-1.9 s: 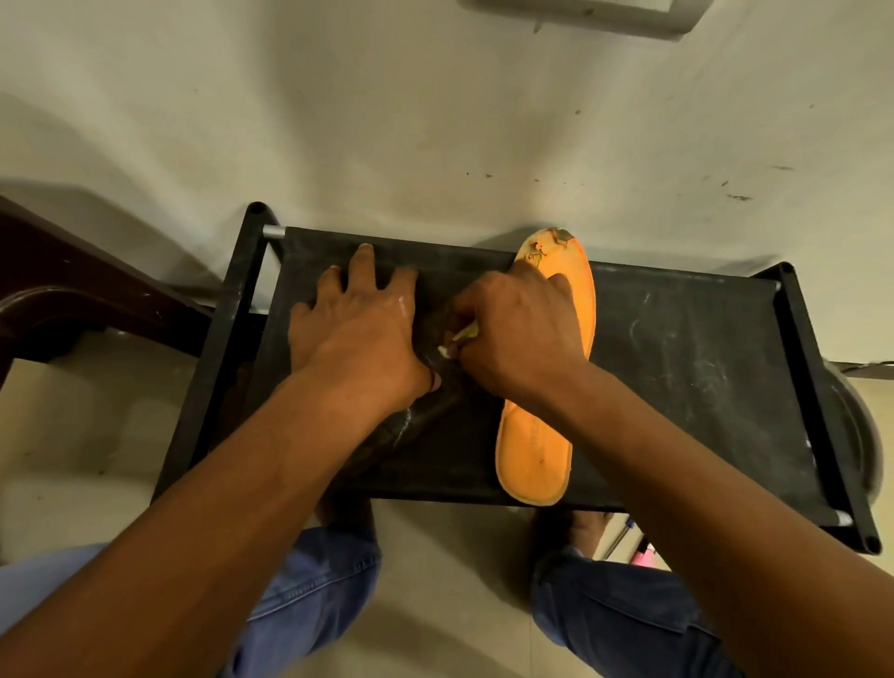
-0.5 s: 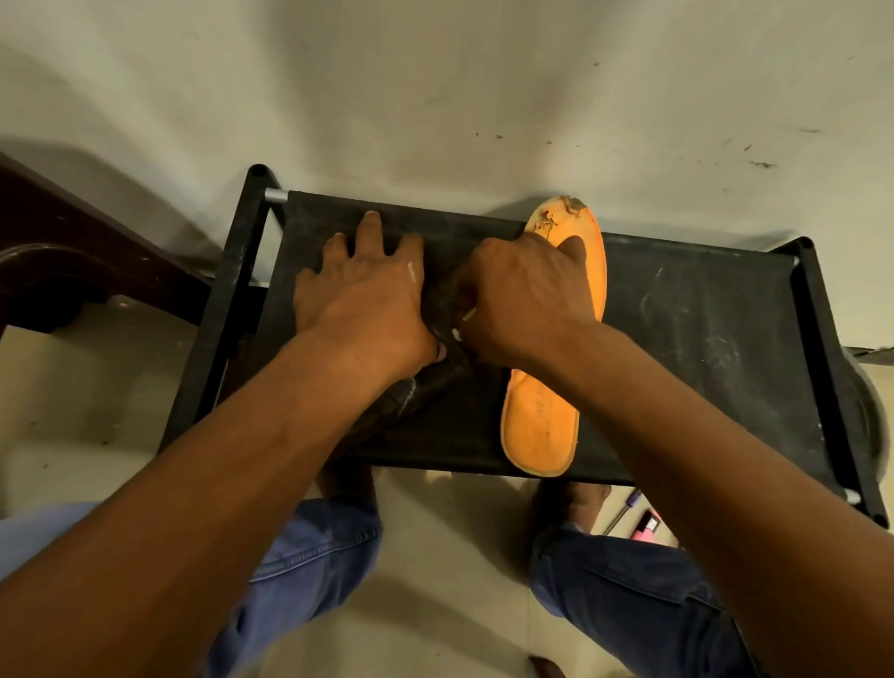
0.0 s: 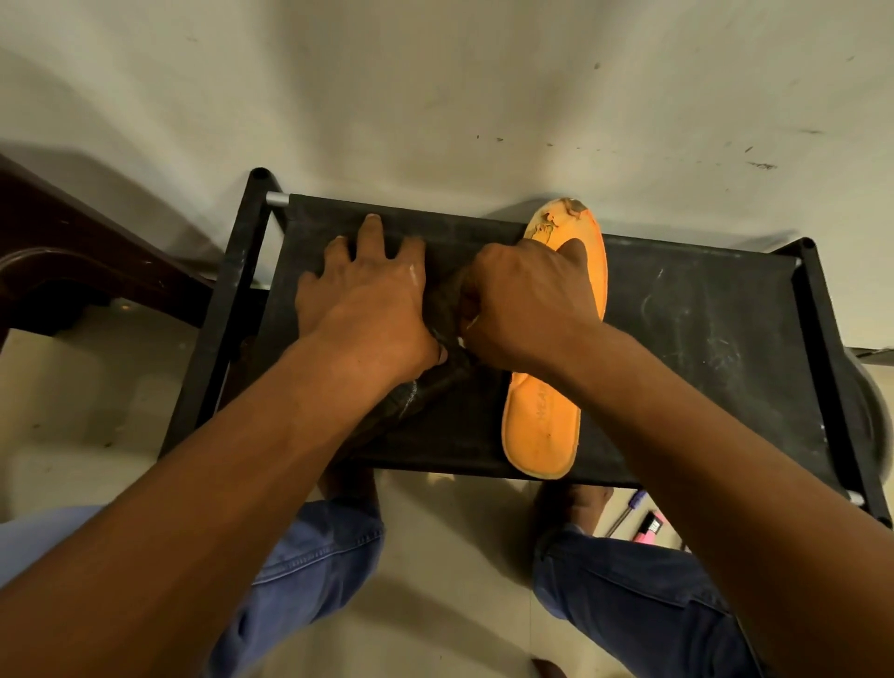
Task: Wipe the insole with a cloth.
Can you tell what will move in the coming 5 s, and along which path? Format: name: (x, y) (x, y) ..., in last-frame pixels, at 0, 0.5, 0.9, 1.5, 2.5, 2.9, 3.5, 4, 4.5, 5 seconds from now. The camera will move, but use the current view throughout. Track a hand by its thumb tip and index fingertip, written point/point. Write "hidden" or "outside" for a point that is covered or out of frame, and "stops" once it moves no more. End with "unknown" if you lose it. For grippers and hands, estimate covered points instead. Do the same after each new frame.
dark brown insole: (422, 373) (424, 374) (425, 374) (443, 337) (461, 317) (443, 290) (424, 315) (418, 316) stops
small yellow cloth: (462, 338) (464, 337) (464, 334) (482, 298) (524, 228) (513, 232) (471, 270) (443, 289) (446, 279) (453, 275)
left hand: (447, 353)/(420, 231) (450, 349)/(422, 229) (448, 352)/(421, 230) (466, 372)/(431, 261) (470, 358)/(446, 228) (464, 318)/(441, 226) (427, 336)/(426, 234) (419, 340)/(448, 227) (413, 341)/(441, 220) (413, 341)/(440, 217)
right hand: (450, 297)/(462, 289) (459, 296)/(473, 293) (456, 294)/(476, 291) (480, 285)/(483, 282) (512, 220)/(509, 216) (491, 224)/(495, 224) (464, 275)/(451, 255) (432, 285)/(438, 268) (437, 277)/(436, 261) (444, 276)/(440, 259)

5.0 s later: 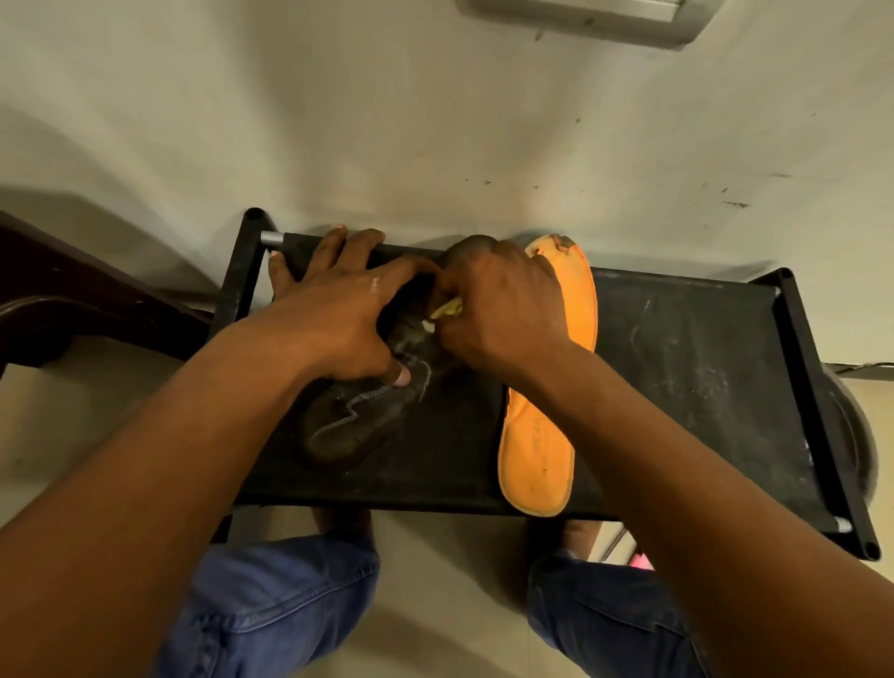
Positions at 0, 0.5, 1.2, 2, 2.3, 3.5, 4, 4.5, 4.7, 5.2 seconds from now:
small yellow cloth: (444, 312) (434, 318) (418, 323) (440, 327) (431, 315) (421, 324) (422, 339) (427, 343) (432, 351) (444, 370)
right hand: (436, 314)/(431, 296) (418, 322)/(423, 300) (403, 332)/(409, 301) (428, 325)/(438, 307) (422, 314)/(418, 304) (408, 332)/(401, 328) (402, 348)/(402, 340) (412, 350)/(409, 341) (422, 354)/(416, 339) (440, 372)/(437, 363)

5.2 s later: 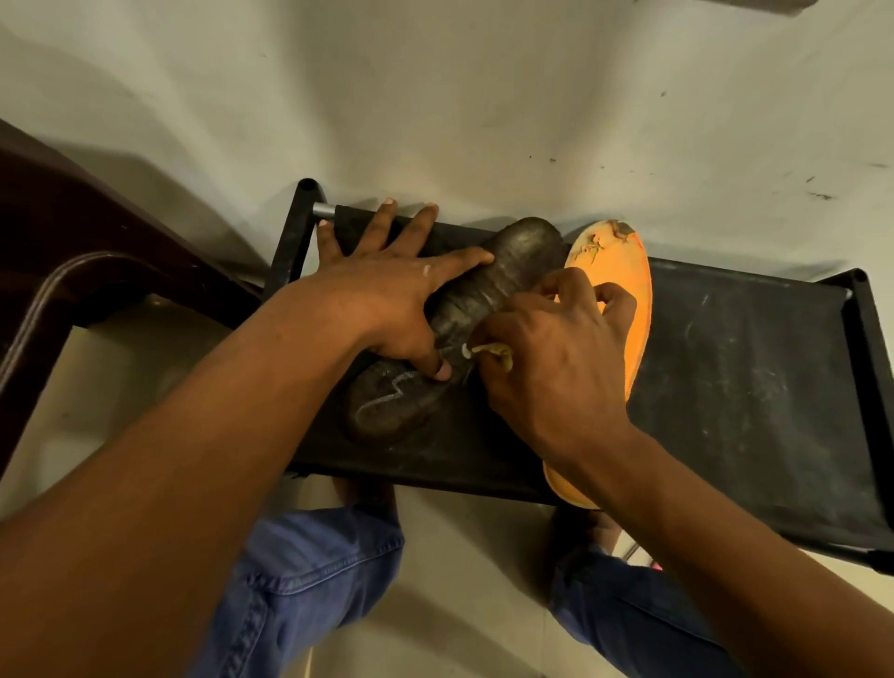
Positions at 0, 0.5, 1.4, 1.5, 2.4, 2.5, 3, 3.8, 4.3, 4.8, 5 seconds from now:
dark brown insole: (455, 324) (458, 324) (459, 325) (460, 325) (459, 325) (457, 325) (450, 323) (434, 342) (420, 337) (421, 332) (435, 334)
small yellow cloth: (492, 352) (502, 346) (477, 384) (484, 375) (490, 346) (480, 353) (478, 338) (464, 326) (435, 351) (432, 358) (458, 338)
left hand: (447, 373)/(486, 243) (447, 372)/(485, 242) (444, 372)/(485, 239) (446, 373)/(486, 241) (447, 374)/(484, 241) (446, 375)/(483, 242) (448, 373)/(485, 239) (393, 340)/(487, 248) (389, 327)/(486, 244) (383, 324)/(484, 244) (392, 336)/(486, 245)
right hand: (488, 353)/(485, 344) (495, 349)/(494, 343) (474, 386)/(479, 377) (480, 373)/(491, 368) (482, 339)/(495, 331) (467, 352)/(483, 340) (451, 342)/(472, 322) (456, 326)/(458, 316) (426, 356)/(428, 346) (425, 364)/(422, 342) (452, 343)/(459, 321)

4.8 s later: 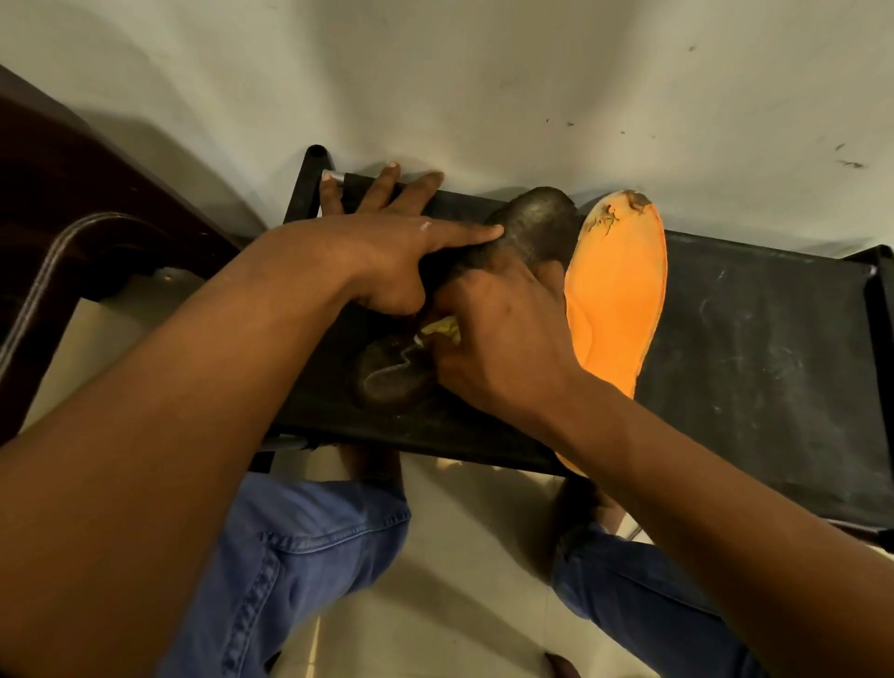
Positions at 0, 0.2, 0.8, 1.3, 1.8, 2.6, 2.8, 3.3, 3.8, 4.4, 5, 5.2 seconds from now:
dark brown insole: (430, 303) (444, 306) (438, 302) (436, 301) (432, 307) (424, 309) (468, 270) (468, 261) (423, 312) (473, 260) (468, 271) (469, 263)
small yellow cloth: (441, 328) (468, 309) (450, 320) (446, 318) (445, 330) (435, 336) (429, 329) (420, 329) (437, 329) (434, 335) (410, 350) (434, 335)
right hand: (435, 334)/(432, 313) (462, 313)/(470, 292) (440, 329)/(445, 317) (439, 320)/(443, 308) (428, 326)/(451, 322) (418, 331)/(422, 317) (411, 328)/(420, 323) (404, 323)/(414, 317) (412, 329)/(413, 316) (410, 336)/(401, 324) (387, 352)/(385, 338) (413, 333)/(407, 322)

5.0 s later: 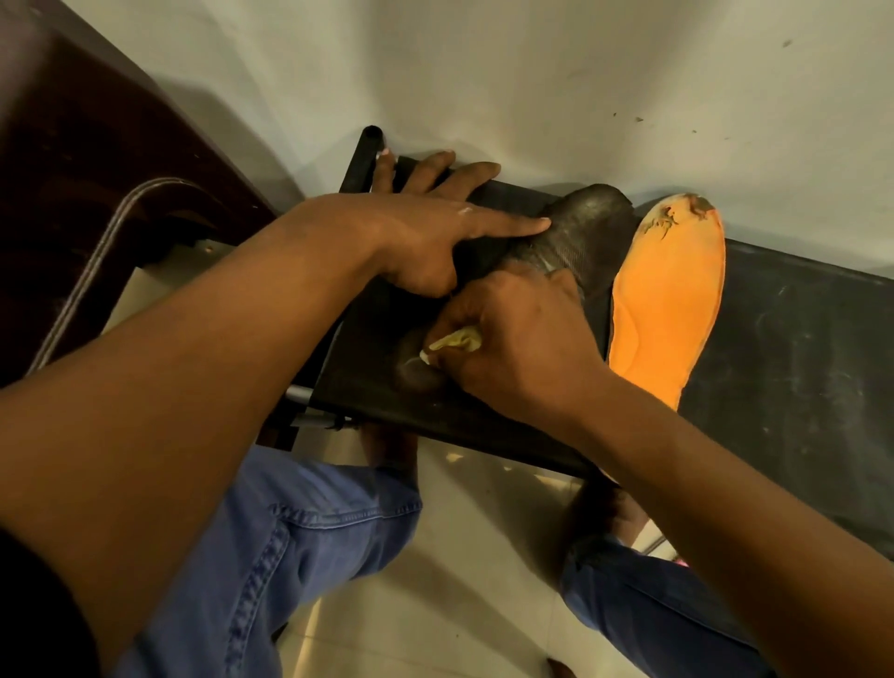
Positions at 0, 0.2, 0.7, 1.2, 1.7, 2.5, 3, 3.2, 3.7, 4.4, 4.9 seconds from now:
dark brown insole: (517, 266) (519, 258) (520, 266) (518, 268) (517, 273) (521, 265) (529, 258) (528, 255) (532, 256) (517, 272) (519, 269)
small yellow cloth: (454, 341) (479, 329) (461, 332) (462, 333) (460, 342) (444, 330) (458, 319) (469, 313) (452, 329) (415, 352) (438, 340)
left hand: (431, 285)/(544, 211) (433, 291)/(543, 210) (426, 282)/(542, 208) (430, 289)/(539, 208) (440, 298)/(538, 209) (445, 261)/(540, 211) (432, 245)/(540, 225) (438, 248)/(539, 224) (437, 250)/(537, 223) (441, 258)/(540, 225) (438, 285)/(536, 227)
right hand: (431, 341)/(429, 327) (458, 324)/(453, 313) (446, 329)/(445, 320) (448, 335)/(451, 329) (442, 342)/(445, 336) (434, 328)/(423, 319) (448, 318)/(446, 312) (458, 313)/(455, 308) (446, 339)/(440, 329) (414, 356)/(405, 356) (428, 349)/(426, 341)

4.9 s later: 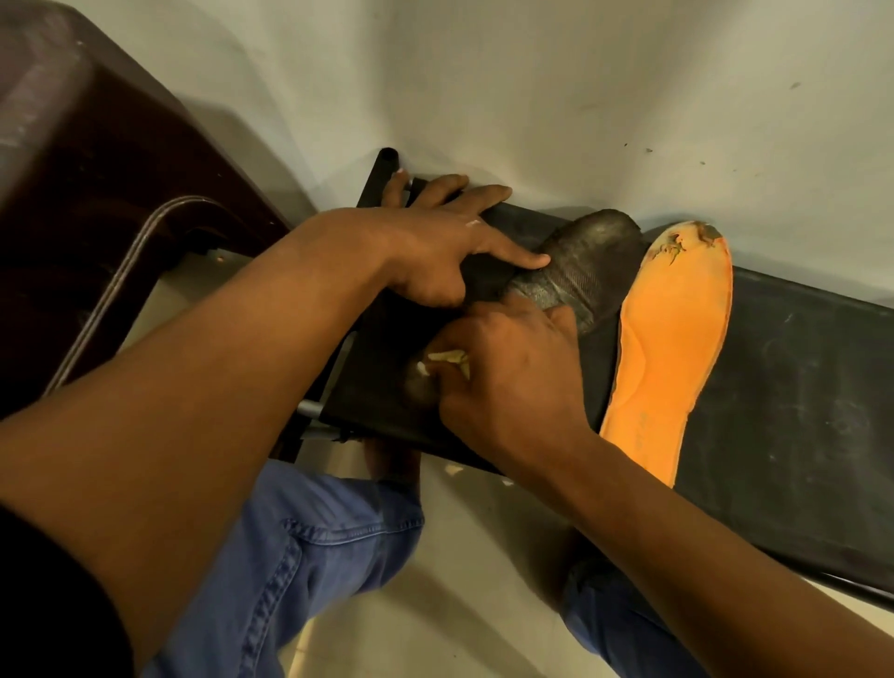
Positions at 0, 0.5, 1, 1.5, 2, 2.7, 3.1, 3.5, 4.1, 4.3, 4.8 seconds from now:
dark brown insole: (528, 291) (525, 300) (524, 302) (517, 297) (513, 306) (517, 307) (516, 311) (510, 314) (523, 319) (532, 320) (535, 320)
small yellow cloth: (447, 359) (446, 373) (435, 381) (496, 352) (521, 349) (529, 339) (550, 305) (537, 295) (580, 273) (611, 256) (618, 241)
left hand: (448, 304)/(546, 250) (455, 318)/(545, 253) (458, 322)/(546, 251) (462, 333)/(543, 252) (463, 335)/(544, 254) (464, 335)/(546, 252) (463, 333)/(545, 251) (478, 330)/(546, 247) (507, 318)/(553, 249) (528, 307)/(558, 246) (530, 303)/(586, 210)
right hand: (437, 369)/(435, 360) (439, 380)/(435, 373) (431, 385)/(428, 376) (494, 354)/(498, 336) (512, 348)/(522, 330) (519, 330)/(534, 323) (546, 295)/(554, 289) (534, 289)/(540, 281) (582, 260)/(578, 246) (607, 242)/(612, 235) (611, 221)/(616, 227)

